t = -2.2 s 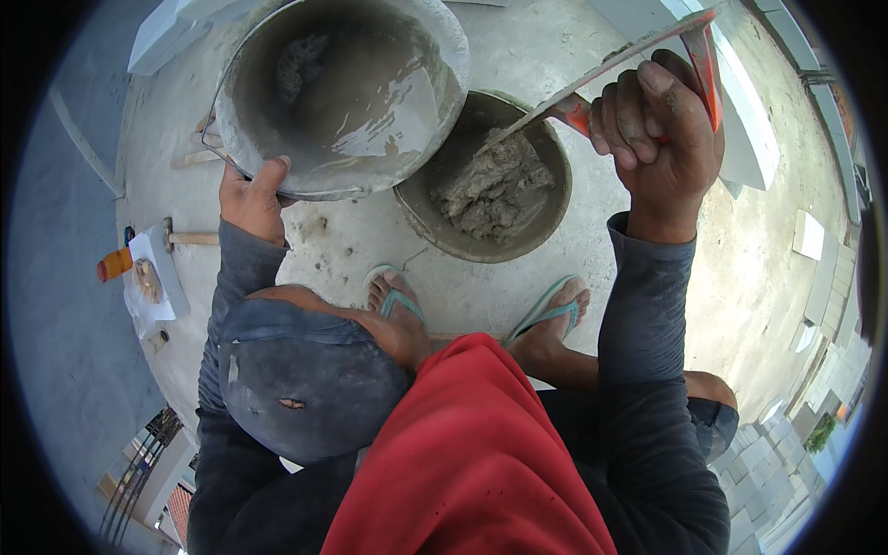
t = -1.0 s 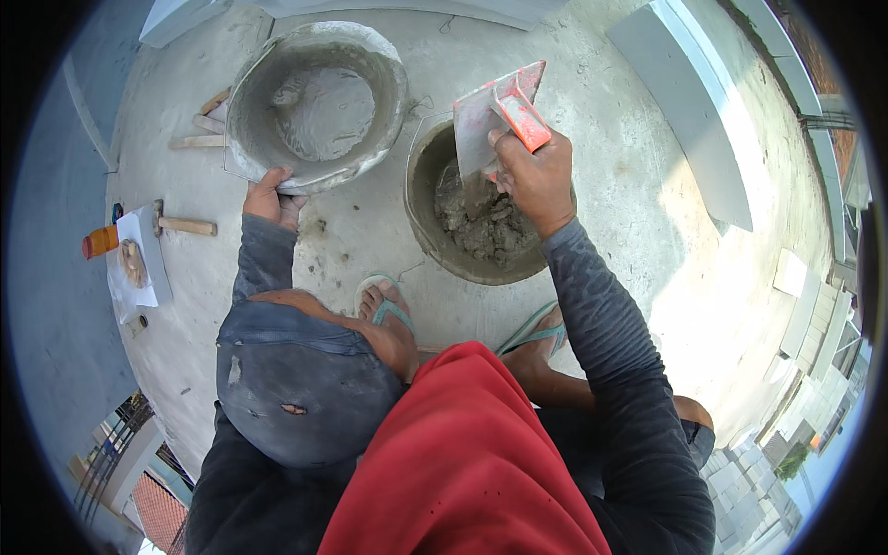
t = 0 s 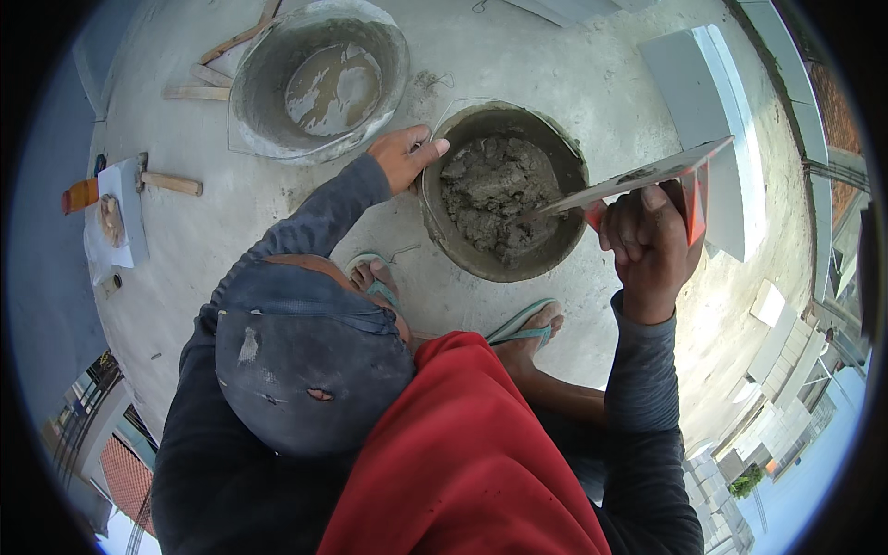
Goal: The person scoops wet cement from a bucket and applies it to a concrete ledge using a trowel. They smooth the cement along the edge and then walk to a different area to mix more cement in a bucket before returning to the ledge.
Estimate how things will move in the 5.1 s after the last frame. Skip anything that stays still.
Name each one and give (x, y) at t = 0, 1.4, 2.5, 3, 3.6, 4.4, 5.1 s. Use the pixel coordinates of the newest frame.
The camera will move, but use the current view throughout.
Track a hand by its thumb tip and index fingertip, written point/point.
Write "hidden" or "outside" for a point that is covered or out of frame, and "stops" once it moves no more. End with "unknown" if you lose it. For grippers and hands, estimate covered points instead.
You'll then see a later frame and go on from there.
dark mortar bucket: (504, 191) (515, 191) (516, 202) (502, 163) (513, 161) (508, 161) (522, 184)
orange-handled trowel: (645, 183) (608, 121) (657, 179) (558, 113) (499, 119) (581, 136) (542, 140)
left hand: (450, 143)/(430, 161) (449, 148)/(439, 169) (548, 135)/(553, 116) (434, 144)/(419, 140) (435, 151)/(423, 149) (437, 159)/(429, 158) (454, 122)/(439, 120)
right hand: (642, 198)/(631, 226) (603, 138)/(591, 150) (672, 192)/(657, 211) (548, 128)/(539, 140) (505, 143)/(509, 155) (587, 158)/(579, 163) (534, 149)/(527, 158)

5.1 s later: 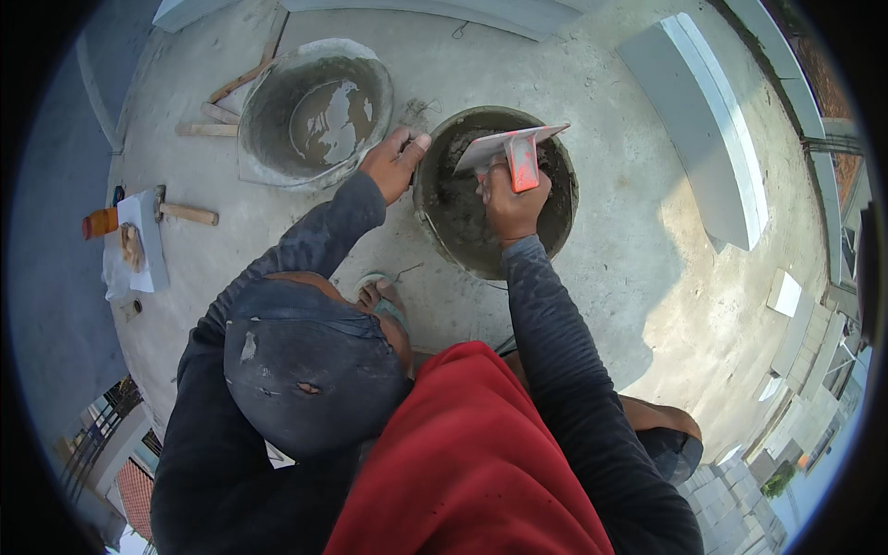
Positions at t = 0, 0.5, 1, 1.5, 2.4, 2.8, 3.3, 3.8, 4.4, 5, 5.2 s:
light gray water bucket: (316, 114) (316, 114) (316, 114) (316, 114) (316, 114) (316, 114) (301, 121) (306, 116) (309, 125) (344, 72) (344, 72)
orange-handled trowel: (511, 148) (491, 121) (557, 104) (566, 112) (578, 118) (585, 88) (493, 142) (489, 175) (516, 120) (505, 135) (506, 91)
left hand: (425, 146)/(415, 146) (422, 143)/(411, 146) (413, 181)/(412, 191) (418, 185)/(413, 193) (407, 187)/(408, 194) (272, 206)/(293, 206) (288, 183)/(292, 176) (271, 182)/(277, 160) (288, 182)/(299, 182) (502, 112)/(477, 100) (495, 35)/(426, 64)
right hand: (496, 157)/(492, 167) (483, 145)/(480, 156) (559, 101)/(551, 111) (542, 115)/(536, 132) (581, 133)/(581, 152) (565, 105)/(561, 126) (463, 94)/(489, 105) (363, 150)/(397, 156) (518, 141)/(539, 114) (555, 224)/(546, 252) (555, 220)/(529, 244)

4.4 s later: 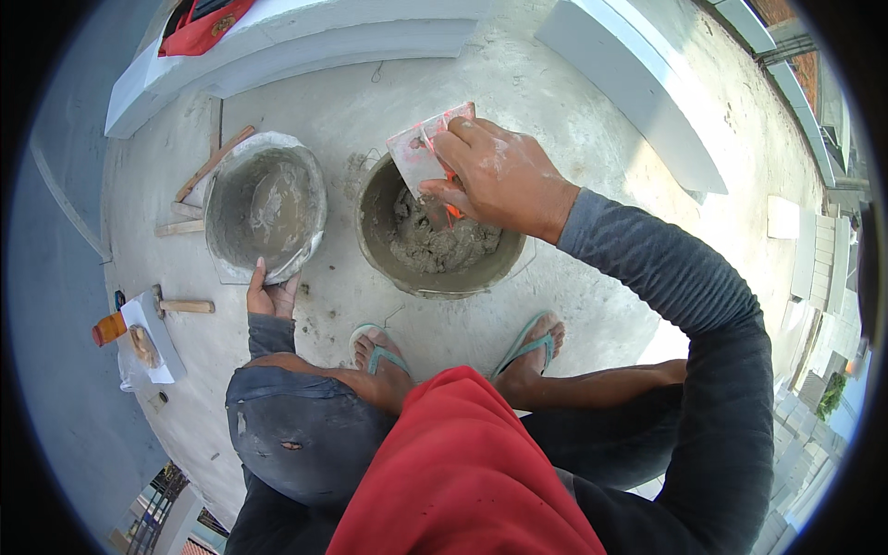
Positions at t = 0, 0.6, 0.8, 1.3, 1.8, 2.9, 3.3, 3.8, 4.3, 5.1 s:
light gray water bucket: (265, 207) (268, 164) (268, 164) (268, 164) hidden hidden hidden hidden hidden hidden
dark mortar bucket: (440, 229) (430, 225) (449, 221) (739, 385) (752, 466) (772, 436) (789, 424) (796, 415) (801, 409) (816, 373)
orange-handled trowel: (431, 160) (433, 172) (386, 155) (65, 353) (643, 1) (835, 255) (827, 289) (849, 311) (837, 310) (835, 283)
left hand: (263, 262)/(274, 257) (418, 155)/(395, 149) (324, 133)/(287, 180) unknown
right hand: (436, 182)/(451, 146) (510, 240)/(508, 270) (507, 238)/(487, 268) (766, 417)/(732, 432) (747, 497)/(734, 503) (793, 426)/(782, 433) (798, 427)/(790, 432) (804, 415)/(798, 421) (807, 406)/(801, 413) (818, 382)/(814, 385)

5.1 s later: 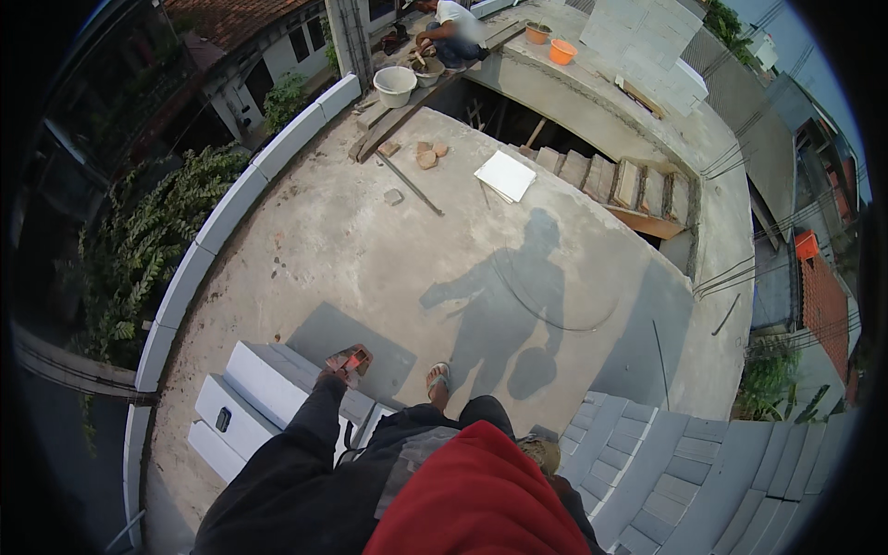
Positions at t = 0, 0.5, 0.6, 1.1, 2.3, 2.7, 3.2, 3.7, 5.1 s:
dark mortar bucket: (538, 452) (543, 344) (537, 317) (514, 192) (425, 119) stops
orange-handled trowel: (350, 364) (354, 261) (345, 265) (343, 242) (405, 160) (393, 133) (421, 108) (636, 95) (509, 299)
left hand: (344, 372)/(342, 369) (342, 277)/(338, 283) (334, 282)/(330, 288) (335, 256)/(334, 261) (407, 157)/(410, 165) (397, 138)/(398, 147) (420, 145)/(418, 148) (368, 218)/(384, 194) (328, 278)/(346, 261)
right hand: (538, 480)/(540, 484) (536, 362)/(536, 365) (534, 338)/(533, 342) (519, 192)/(522, 197) (419, 122)/(426, 125) (415, 136)/(424, 144) (426, 103)/(423, 112) (600, 107)/(605, 115) (487, 317)/(497, 328)

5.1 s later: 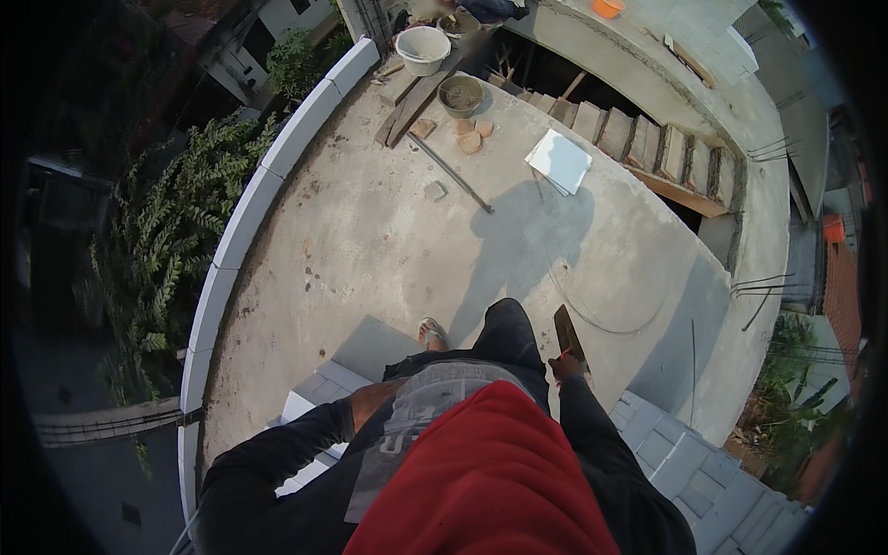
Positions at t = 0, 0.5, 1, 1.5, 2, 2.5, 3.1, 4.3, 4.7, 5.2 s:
orange-handled trowel: (570, 341) (547, 283) (520, 129) (531, 181) (503, 113) (496, 136) (501, 160) stops
reddish-gray brick chunk: (422, 128) (422, 128) (422, 128) (422, 128) (422, 128) (422, 128) (424, 127) (423, 56) stops
tan brick chunk: (470, 142) (470, 142) (470, 142) (470, 142) (470, 142) (470, 142) (470, 142) (432, 67) stops
left hand: (403, 411)/(418, 383) (361, 333)/(373, 295) (374, 197)/(367, 199) (353, 154)/(351, 157) (335, 100)/(336, 104) (375, 136)/(374, 136) (426, 138)/(419, 122) (423, 62)/(418, 50) (420, 95)/(421, 85) (379, 117)/(378, 128)
right hand: (547, 360)/(556, 368) (529, 302)/(540, 311) (501, 143)/(515, 150) (503, 189)/(510, 201) (477, 129)/(486, 134) (482, 136)/(498, 142) (468, 150)/(491, 143) (423, 76)/(446, 69) (423, 124)/(438, 119) (473, 135)/(475, 122)

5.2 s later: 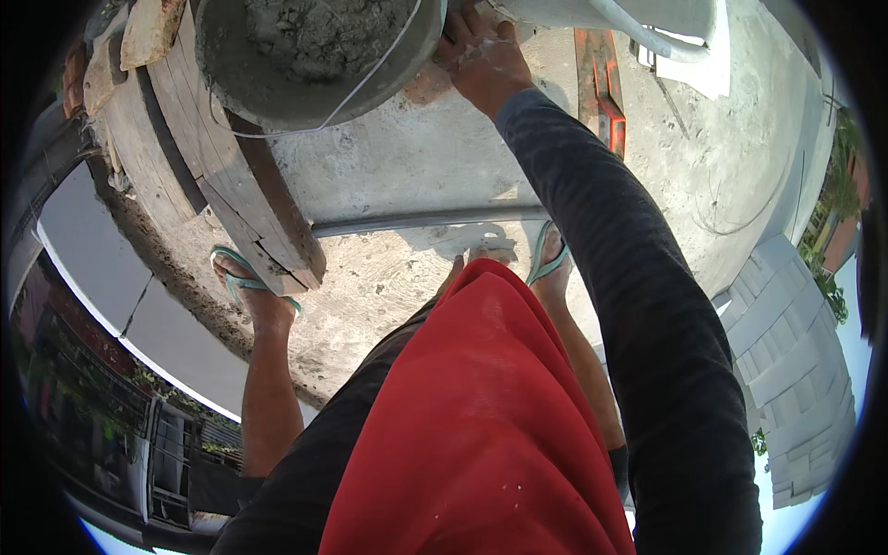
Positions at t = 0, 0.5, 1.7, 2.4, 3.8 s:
orange brick piece: (427, 83) (401, 144) (143, 114) stops
reddish brick piece: (483, 38) (483, 38) (515, 87) (58, 196) (50, 226)
small gray stone block: (493, 248) (479, 251) (119, 122) stops
left hand: (233, 262)/(253, 247) (222, 263)/(247, 245) (259, 484)/(227, 448) (295, 477)/(285, 460) (550, 523)/(490, 504)
right hand: (463, 66)/(429, 23) (430, 169)/(434, 97) (492, 98)/(548, 87) (127, 172)/(111, 109) (630, 303)/(630, 276)

